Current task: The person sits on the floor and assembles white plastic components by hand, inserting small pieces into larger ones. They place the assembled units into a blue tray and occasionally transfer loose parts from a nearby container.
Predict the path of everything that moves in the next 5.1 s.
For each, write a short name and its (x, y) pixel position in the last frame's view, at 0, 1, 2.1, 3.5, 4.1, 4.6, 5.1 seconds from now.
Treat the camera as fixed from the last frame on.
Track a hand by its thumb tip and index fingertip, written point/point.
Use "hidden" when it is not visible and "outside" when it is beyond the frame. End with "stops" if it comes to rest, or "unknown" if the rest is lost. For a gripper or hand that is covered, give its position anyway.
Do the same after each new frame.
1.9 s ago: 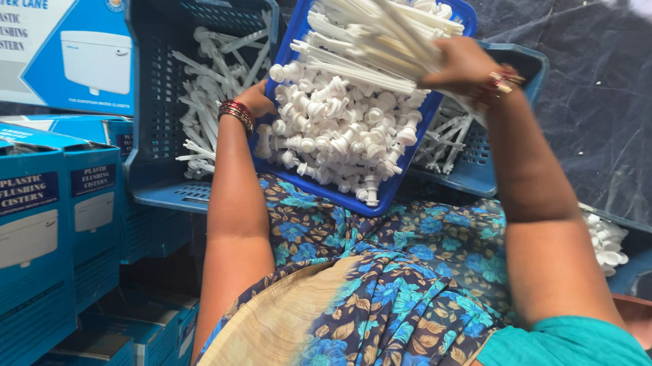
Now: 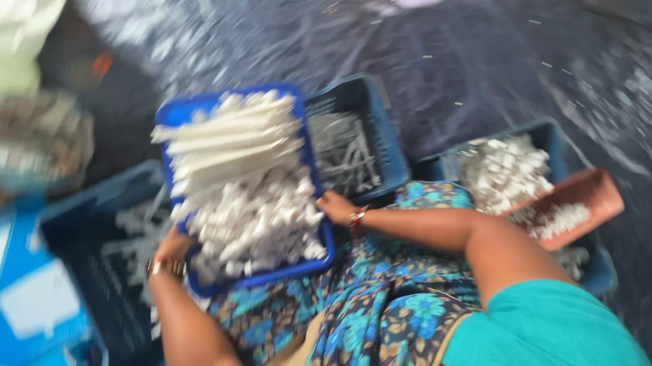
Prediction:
bright blue tray of white plastic parts: (244, 188) (259, 179) (288, 170) stops
bundle of long white plastic strips: (229, 137) (243, 129) (273, 115) stops
left hand: (200, 234)/(199, 210) (228, 229)/(224, 217) (247, 212)/(228, 209) stops
right hand: (321, 209)/(319, 200) (330, 179)/(336, 173) (364, 171)/(367, 168) stops

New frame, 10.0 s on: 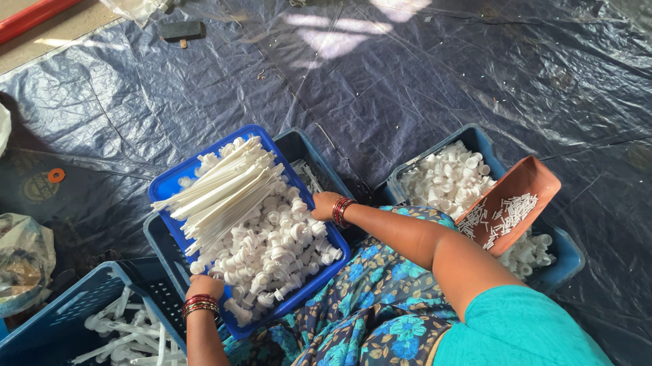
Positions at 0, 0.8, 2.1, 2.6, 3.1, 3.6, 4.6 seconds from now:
bright blue tray of white plastic parts: (249, 231) (248, 231) (254, 226) (254, 226) (254, 226) (254, 226) (267, 223)
left hand: (217, 281)/(191, 282) (217, 282)/(193, 283) (197, 287)/(195, 283) (201, 287)/(178, 289) (215, 281)/(184, 297) (216, 295)/(178, 297) (208, 278)/(206, 279)
right hand: (315, 212)/(320, 204) (316, 212)/(321, 203) (317, 210)/(319, 195) (337, 193)/(345, 165) (341, 196)/(351, 172) (337, 198)/(346, 171) (327, 191)/(323, 185)

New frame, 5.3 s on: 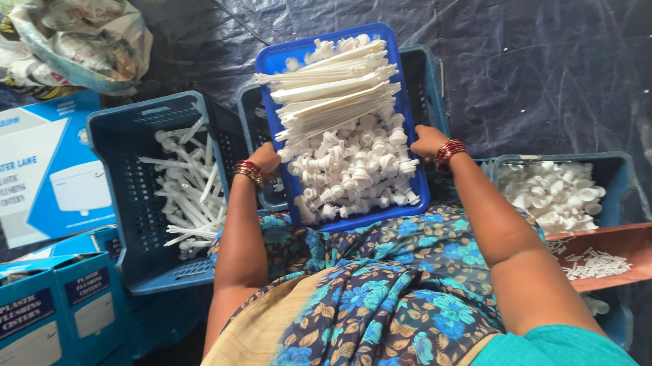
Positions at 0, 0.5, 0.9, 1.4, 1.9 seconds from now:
left hand: (276, 157)/(277, 155) (278, 157)/(277, 154) (278, 154)/(275, 151) (256, 159)/(231, 148) (270, 166)/(246, 152)
right hand: (416, 147)/(417, 138) (415, 145)/(419, 128) (414, 135)/(419, 125) (420, 133)/(451, 114) (427, 129)/(451, 112)

